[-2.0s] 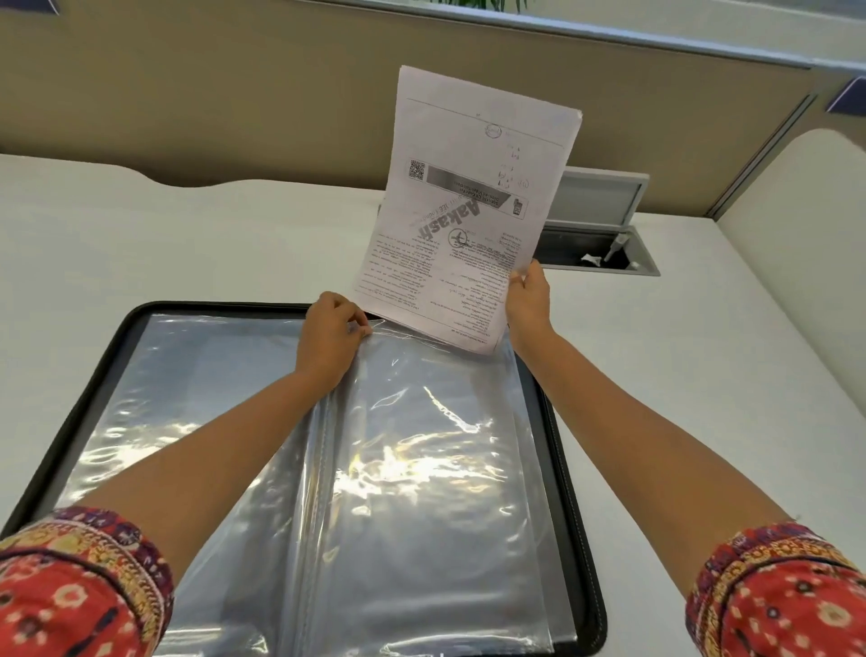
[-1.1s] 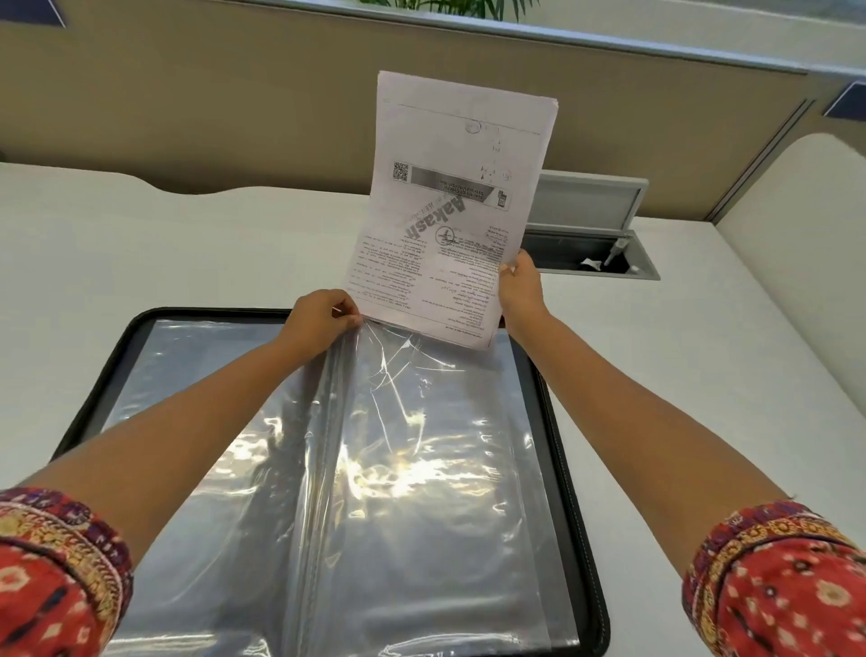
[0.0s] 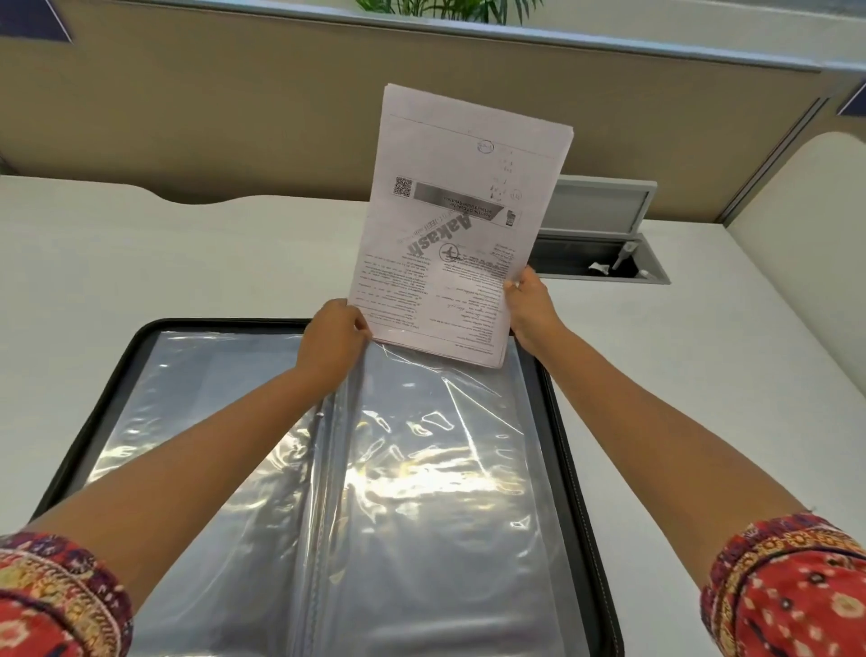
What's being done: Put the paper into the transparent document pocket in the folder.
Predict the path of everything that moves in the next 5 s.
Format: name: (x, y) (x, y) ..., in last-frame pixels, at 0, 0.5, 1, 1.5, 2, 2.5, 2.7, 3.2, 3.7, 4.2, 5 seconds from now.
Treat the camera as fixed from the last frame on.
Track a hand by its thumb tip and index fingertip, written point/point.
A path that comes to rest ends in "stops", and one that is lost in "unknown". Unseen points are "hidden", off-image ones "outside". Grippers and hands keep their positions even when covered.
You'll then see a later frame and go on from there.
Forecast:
stack of printed papers: (457, 226) (462, 217) (462, 232) (475, 246) (471, 249) (470, 251) (470, 249) (456, 253) (457, 269) (452, 318) (448, 337)
maroon zip folder with clear pockets: (329, 494) (337, 484) (332, 479) (337, 475) (337, 475) (336, 478) (334, 487) (335, 486) (338, 481) stops
left hand: (361, 330)/(364, 332) (362, 322)/(365, 321) (383, 331)/(385, 330) (376, 320)/(366, 304) (386, 344)/(383, 337) (382, 340)/(382, 338) (378, 333)/(378, 333) (372, 327)/(372, 327) (377, 333)/(376, 332) (384, 338)/(380, 335) (380, 314)/(376, 319)
right hand: (497, 273)/(495, 266) (508, 271)/(503, 262) (519, 271)/(513, 261) (532, 288)/(526, 274) (532, 290)/(525, 275) (532, 290)/(524, 278) (531, 289)/(522, 280) (529, 286)/(519, 282) (512, 305)/(502, 299) (510, 332)/(507, 330) (517, 326)/(514, 332)

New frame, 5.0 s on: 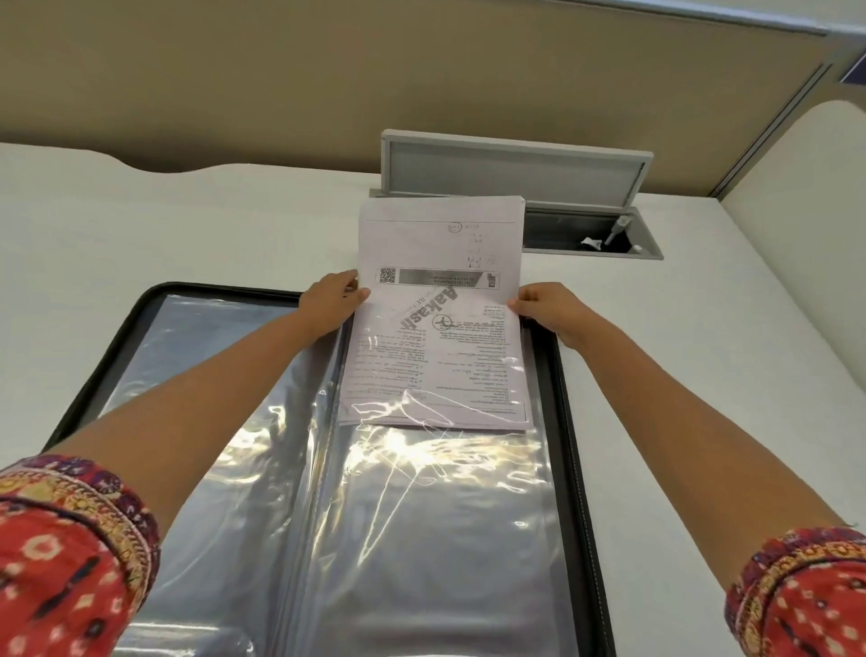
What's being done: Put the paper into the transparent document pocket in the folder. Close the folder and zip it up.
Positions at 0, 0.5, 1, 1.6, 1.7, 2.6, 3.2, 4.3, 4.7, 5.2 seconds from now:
stack of printed papers: (437, 314) (434, 335) (439, 349) (438, 355) (437, 358) (434, 418) (440, 444) stops
left hand: (366, 291)/(362, 296) (355, 335)/(353, 306) (324, 382)/(322, 344) (329, 369)/(330, 336) (329, 371)/(330, 336) (331, 357)/(327, 325) (328, 358)/(326, 324) (309, 378)/(305, 342) (138, 409)/(108, 381) (65, 366)/(71, 377)
right hand: (508, 303)/(505, 308) (502, 285)/(503, 287) (507, 315)/(507, 311) (484, 247)/(494, 230) (474, 252)/(482, 247) (464, 281)/(471, 299) (468, 298)/(479, 300) (504, 445)/(515, 400) (503, 435)/(522, 400) (505, 425)/(523, 392)

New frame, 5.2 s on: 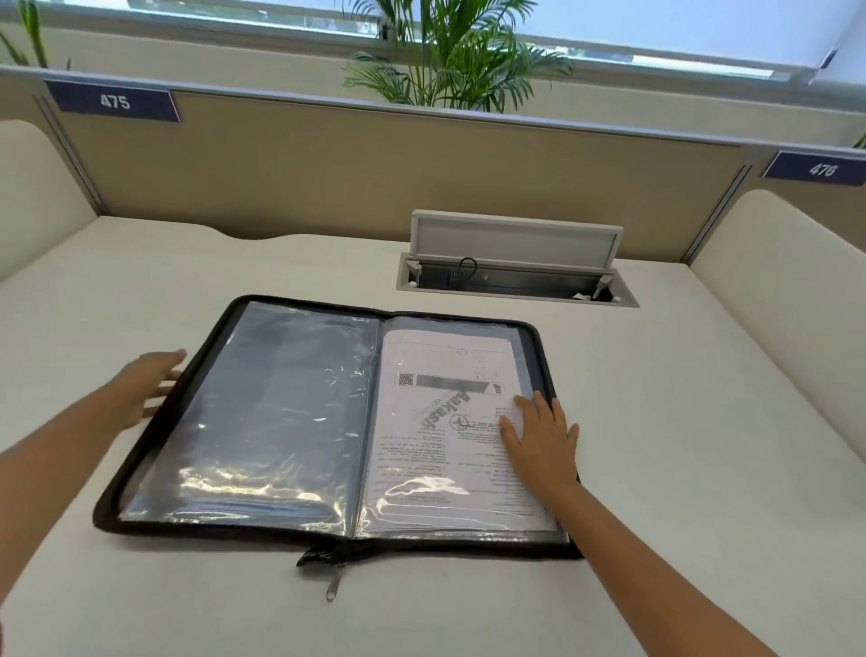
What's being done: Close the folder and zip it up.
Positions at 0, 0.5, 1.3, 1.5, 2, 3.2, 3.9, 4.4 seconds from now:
maroon zip folder with clear pockets: (368, 420) (369, 412) (478, 403) (484, 418) (476, 423) (460, 395) stops
left hand: (190, 352)/(190, 363) (208, 242)/(236, 258) (421, 332)/(427, 338) (424, 403)/(429, 392) (355, 537)/(374, 488) (343, 515)/(353, 482) (341, 494)/(336, 492) (337, 493)/(335, 489)
right hand: (503, 417)/(519, 396) (514, 392)/(521, 377) (587, 330)/(531, 353) (565, 406)/(551, 416) (554, 474)/(570, 448) (345, 542)/(375, 533) (371, 523)/(383, 534) (414, 530)/(427, 531)

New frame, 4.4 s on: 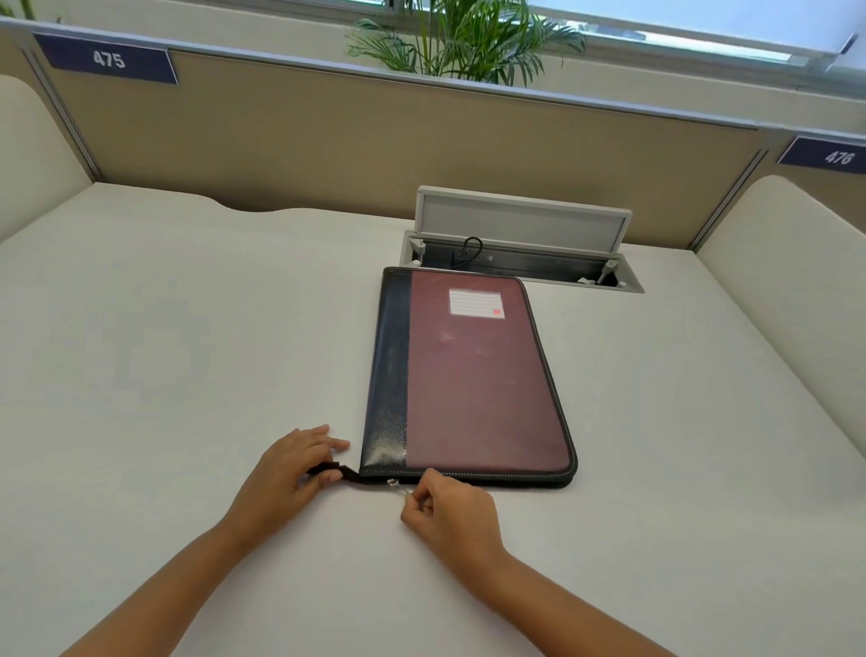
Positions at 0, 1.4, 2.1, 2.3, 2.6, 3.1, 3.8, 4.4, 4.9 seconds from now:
maroon zip folder with clear pockets: (464, 374) (467, 377) (460, 383) (454, 396) (450, 401) (451, 399) (452, 399) (450, 400) (419, 422)
left hand: (340, 468)/(337, 464) (354, 475)/(356, 442) (389, 494)/(394, 425) (374, 512)/(383, 444) (371, 510)/(383, 447) (369, 513)/(381, 451) (367, 516)/(381, 451) (397, 378)/(375, 343) (381, 368)/(358, 334)
right hand: (416, 507)/(429, 508) (576, 498)/(592, 506) (567, 516)/(582, 524) (577, 539)/(593, 543) (571, 503)/(590, 509) (554, 421)/(565, 430) (540, 353)/(546, 362) (542, 355)/(536, 354) (527, 381)/(528, 380)

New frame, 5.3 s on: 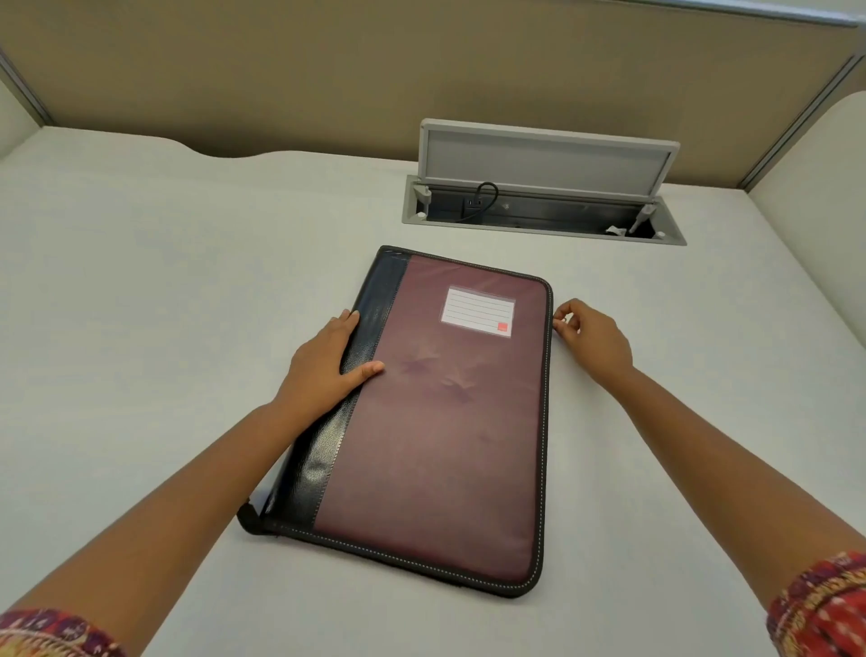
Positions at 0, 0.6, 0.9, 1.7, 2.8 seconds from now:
right hand: (558, 319)/(558, 321) (544, 276)/(542, 275) (521, 262)/(521, 261) (504, 253)/(505, 251) (436, 268)/(431, 240)

